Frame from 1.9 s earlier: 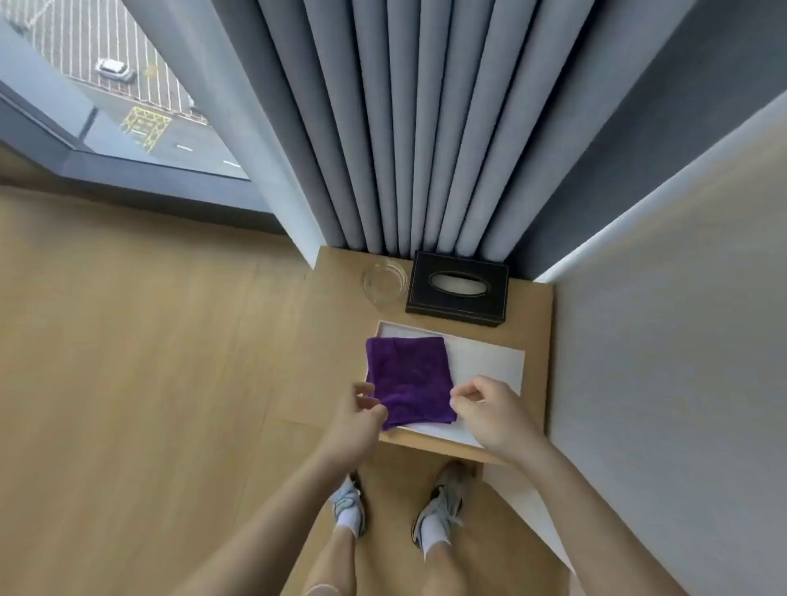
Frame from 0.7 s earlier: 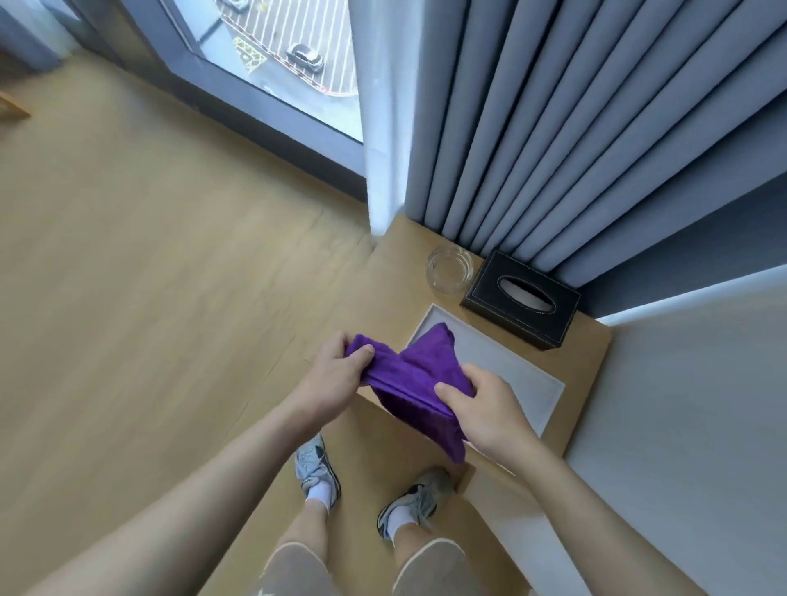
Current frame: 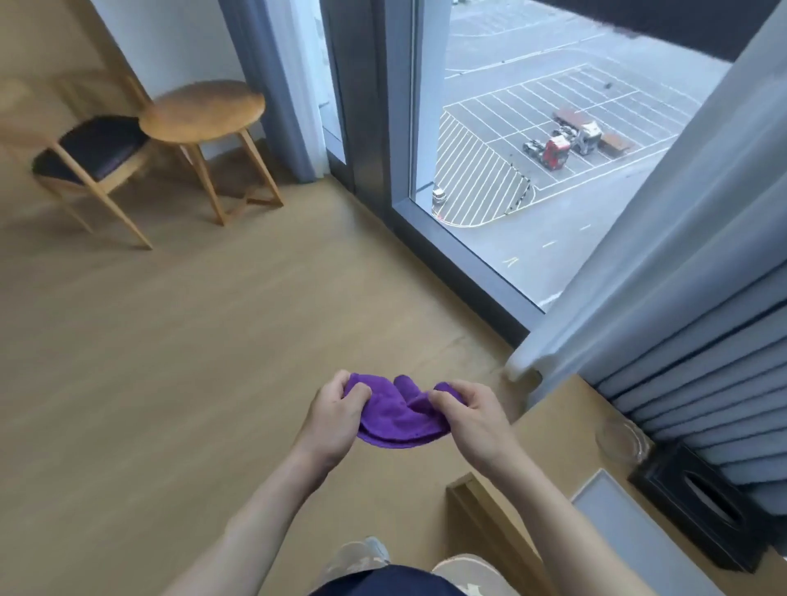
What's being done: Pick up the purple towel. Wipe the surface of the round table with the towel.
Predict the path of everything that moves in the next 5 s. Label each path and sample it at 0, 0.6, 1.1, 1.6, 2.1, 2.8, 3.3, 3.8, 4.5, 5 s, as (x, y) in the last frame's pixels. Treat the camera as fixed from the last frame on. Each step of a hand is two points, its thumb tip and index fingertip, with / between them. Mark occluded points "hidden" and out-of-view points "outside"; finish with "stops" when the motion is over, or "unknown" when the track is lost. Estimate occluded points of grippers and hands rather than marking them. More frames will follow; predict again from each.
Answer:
purple towel: (400, 413) (327, 288) (290, 156) (226, 143) (180, 107) (132, 78) (125, 82) (190, 90) (212, 99) (223, 111)
left hand: (362, 390)/(364, 397) (269, 236)/(274, 244) (248, 138)/(259, 131) (186, 107)/(187, 89) (152, 76)/(146, 70) (106, 47)/(89, 44) (93, 43)/(97, 41) (158, 52)/(161, 50) (159, 49)/(162, 50) (175, 70)/(181, 73)
right hand: (427, 396)/(429, 417) (340, 217)/(334, 238) (292, 107)/(295, 127) (212, 92)/(208, 90) (144, 66)/(153, 66) (102, 31)/(115, 48) (83, 34)/(97, 41) (180, 51)/(172, 44) (232, 61)/(228, 62) (217, 77)/(221, 82)

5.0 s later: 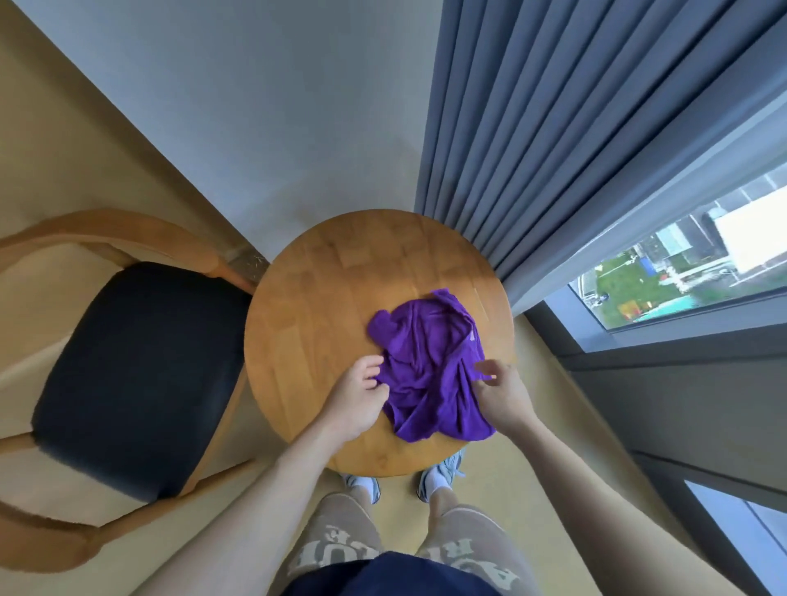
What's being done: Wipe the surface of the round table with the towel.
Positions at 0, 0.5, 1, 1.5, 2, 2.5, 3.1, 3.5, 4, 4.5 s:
purple towel: (433, 366) (433, 366) (430, 360) (450, 334) (468, 323) (457, 329) (458, 330) (455, 324) (452, 322) (442, 308)
left hand: (382, 388)/(380, 361) (342, 407)/(354, 376) (362, 372)/(377, 344) (388, 356)/(402, 329) (385, 357)/(397, 329) (384, 354)/(400, 324) (385, 356)/(399, 320) (384, 350)/(394, 324) (381, 348)/(390, 323) (378, 346)/(386, 325)
right hand: (480, 382)/(474, 368) (416, 425)/(428, 404) (403, 399)/(413, 359) (424, 358)/(430, 318) (437, 324)/(467, 305) (428, 362)/(426, 318) (423, 314)/(448, 295) (425, 338)/(429, 301) (415, 338)/(423, 304) (410, 288)/(432, 263)

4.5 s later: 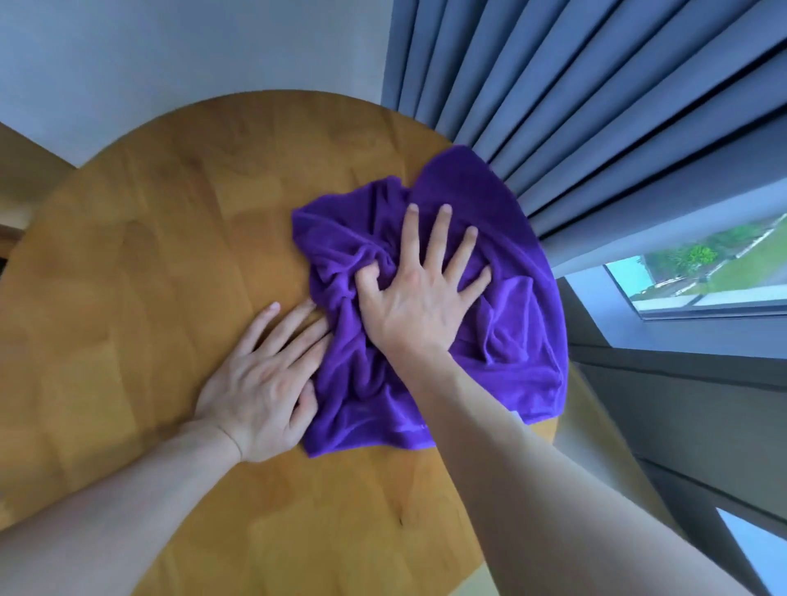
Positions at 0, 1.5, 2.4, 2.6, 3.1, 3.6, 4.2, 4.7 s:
purple towel: (433, 301) (424, 263) (432, 345) (436, 274) (402, 301) (387, 255) (408, 260) (435, 299)
left hand: (304, 382)/(323, 334) (292, 374)/(296, 302) (293, 372)/(297, 301) (294, 370)/(299, 295) (296, 372)/(292, 312) (294, 373)/(293, 329) (297, 375)/(299, 319) (299, 379)/(302, 314)
right hand: (371, 263)/(417, 212) (375, 231)/(417, 180) (409, 274)/(435, 241) (401, 210)/(437, 162) (358, 314)/(361, 246) (333, 232)/(348, 165) (357, 221)/(389, 157) (416, 291)/(409, 230)

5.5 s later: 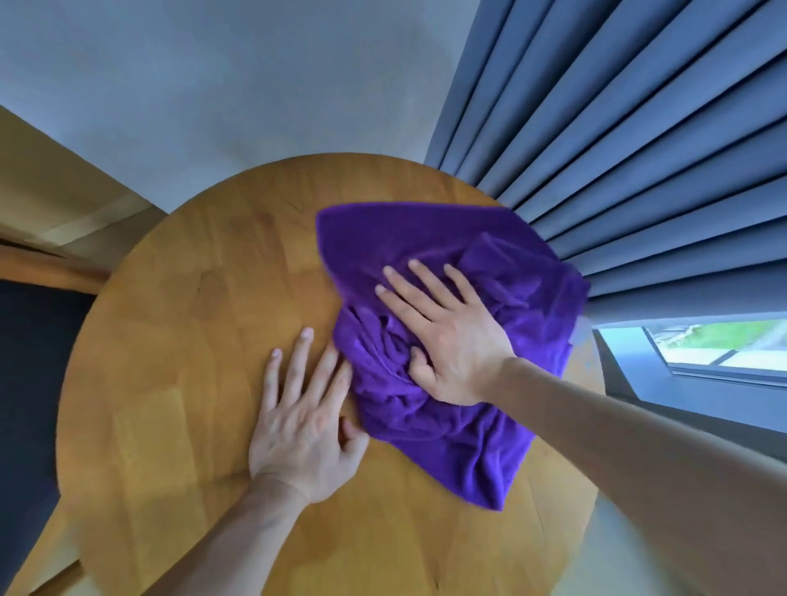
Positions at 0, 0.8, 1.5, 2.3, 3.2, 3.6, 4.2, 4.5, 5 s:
purple towel: (453, 332) (433, 323) (388, 310) (372, 286) (414, 296) (425, 321) (449, 316) (501, 376) (514, 373)
left hand: (343, 428)/(344, 362) (337, 416)/(323, 339) (344, 411)/(332, 357) (339, 414)/(332, 387) (334, 415)/(329, 353) (333, 414)/(329, 367) (332, 413)/(327, 350) (322, 394)/(339, 325) (426, 316)/(448, 267)
right hand: (415, 350)/(385, 285) (414, 348)/(378, 289) (352, 332)/(323, 281) (335, 290)/(308, 254) (373, 270)/(353, 224) (386, 311)/(385, 262) (411, 297)/(444, 253) (498, 325)/(516, 272) (511, 318)/(550, 287)

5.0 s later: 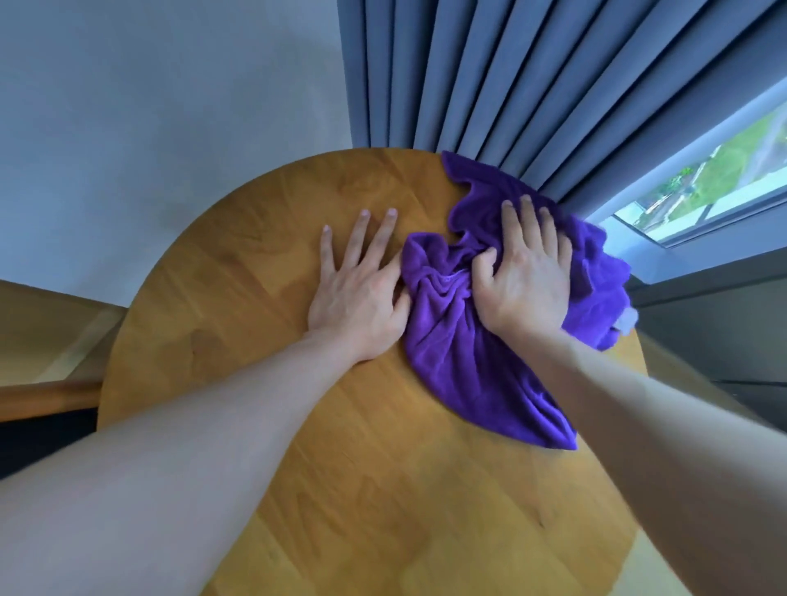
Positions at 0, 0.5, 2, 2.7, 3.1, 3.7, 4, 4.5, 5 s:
purple towel: (516, 301) (523, 329) (528, 323) (526, 355) (487, 340) (528, 402) (499, 462) (538, 405) (559, 419)
left hand: (413, 285)/(412, 233) (412, 277)/(409, 234) (406, 280)/(409, 234) (405, 281)/(404, 243) (400, 279)/(408, 232) (406, 278)/(411, 230) (409, 292)/(410, 232) (426, 328)/(433, 266) (449, 359)/(454, 291)
right hand: (490, 251)/(512, 209) (507, 308)/(484, 250) (505, 298)/(479, 239) (502, 333)/(470, 278) (455, 303)/(484, 263) (531, 352)/(572, 322) (494, 443)/(470, 379) (539, 365)/(574, 326) (554, 391)/(557, 331)

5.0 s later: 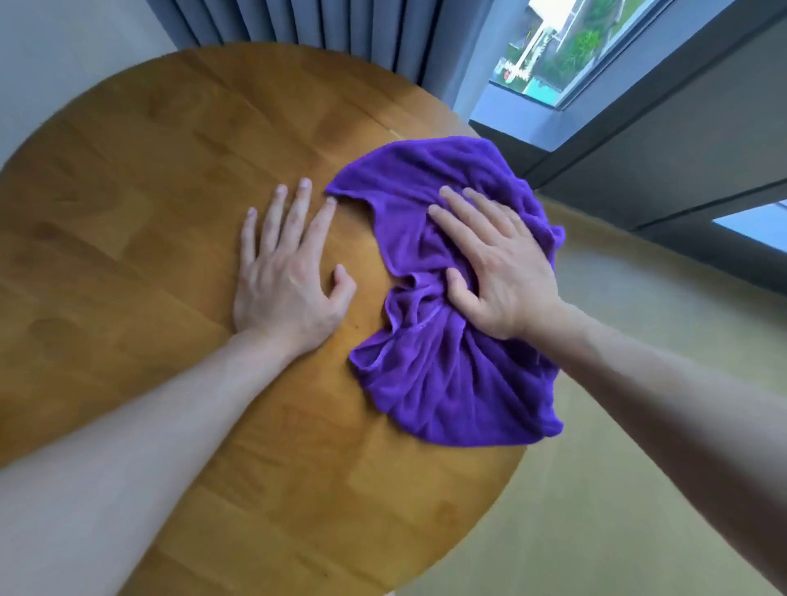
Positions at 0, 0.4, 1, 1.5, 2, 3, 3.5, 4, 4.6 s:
purple towel: (461, 295) (420, 383) (469, 294) (443, 306) (450, 298) (431, 396) (465, 352) (453, 379) (437, 437)
left hand: (337, 270)/(322, 198) (350, 284)/(324, 204) (349, 286)/(324, 206) (346, 282)/(320, 210) (343, 279)/(324, 200) (343, 278)/(323, 201) (349, 290)/(332, 203) (343, 469)/(344, 381) (349, 470)/(342, 381)
right hand: (449, 270)/(440, 210) (399, 368)/(402, 298) (464, 252)/(488, 203) (414, 296)/(391, 239) (421, 285)/(439, 229) (432, 391)/(420, 325) (462, 318)/(498, 274) (438, 377)/(422, 314) (402, 460)/(385, 391)

